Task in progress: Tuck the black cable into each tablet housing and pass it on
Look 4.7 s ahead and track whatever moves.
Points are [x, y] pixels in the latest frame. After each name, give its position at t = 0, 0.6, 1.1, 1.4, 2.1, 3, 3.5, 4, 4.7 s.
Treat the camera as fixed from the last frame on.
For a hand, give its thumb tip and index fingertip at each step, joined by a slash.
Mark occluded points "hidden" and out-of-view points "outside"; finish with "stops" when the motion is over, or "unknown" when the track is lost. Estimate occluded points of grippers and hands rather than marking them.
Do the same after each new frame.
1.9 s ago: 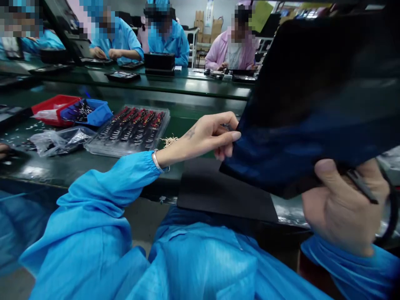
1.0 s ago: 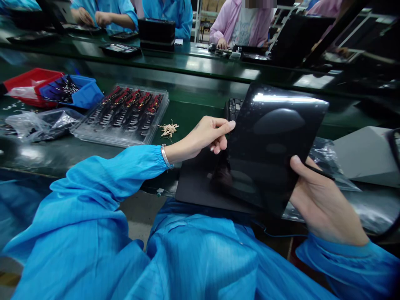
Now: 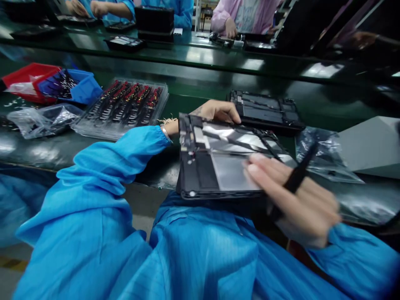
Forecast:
black tablet housing with exposed silver interior: [234, 160] [224, 172] [224, 185] stops
black tweezers: [294, 167] [262, 165] [263, 145] [262, 146] [260, 147] [259, 147] [261, 130] [258, 134] [257, 135]
left hand: [231, 126]/[233, 119] [218, 148]/[219, 148] [223, 149]/[222, 153] [223, 148]/[222, 153] [223, 148]/[221, 154] [219, 149]/[222, 154] [222, 153]/[231, 156] [223, 151]/[228, 155] [222, 152]/[227, 157]

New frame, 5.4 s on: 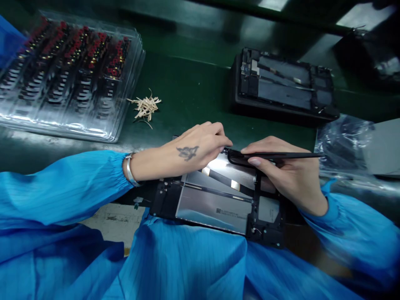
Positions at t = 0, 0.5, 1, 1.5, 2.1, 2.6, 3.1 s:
black tablet housing with exposed silver interior: [219, 191] [222, 191] [221, 163] [248, 156] [301, 143] [280, 145] [235, 181]
black tweezers: [278, 155] [316, 140] [280, 211] [324, 199] [387, 180] [351, 169] [332, 269]
left hand: [220, 146]/[231, 146] [225, 152]/[222, 153] [231, 128]/[224, 128] [299, 82]/[252, 101] [265, 96]/[217, 131] [239, 109]/[216, 133] unknown
right hand: [244, 156]/[239, 154] [276, 137]/[272, 130] [251, 226]/[246, 214] unknown

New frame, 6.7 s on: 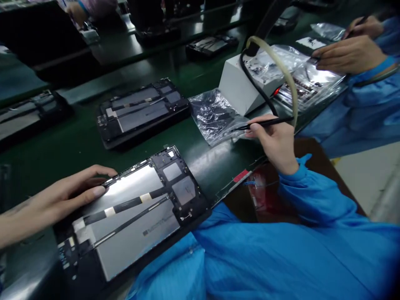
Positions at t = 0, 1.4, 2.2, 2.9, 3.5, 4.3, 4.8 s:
black tweezers: [266, 122] hidden [381, 138] [132, 156] [131, 159] stops
left hand: [108, 183]/[115, 175] [384, 163]/[386, 147] [107, 197]/[110, 187] [105, 204]/[119, 190] stops

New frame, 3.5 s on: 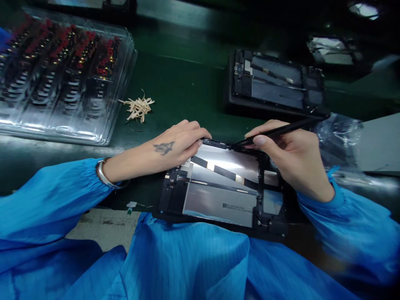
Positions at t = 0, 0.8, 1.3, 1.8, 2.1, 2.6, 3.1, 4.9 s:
left hand: [202, 144]/[210, 142] [202, 144]/[209, 143] [201, 143]/[210, 142] [201, 144]/[209, 142] [202, 143]/[209, 143] [202, 143]/[209, 142] [199, 137]/[207, 130] [53, 40]/[63, 41]

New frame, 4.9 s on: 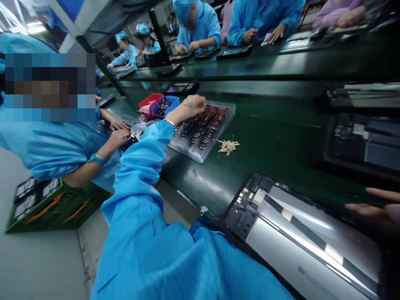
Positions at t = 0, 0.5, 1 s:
black tweezers: hidden outside [363, 196]
left hand: [201, 110]/[204, 110] [209, 114]/[208, 114] [236, 102]/[237, 105]

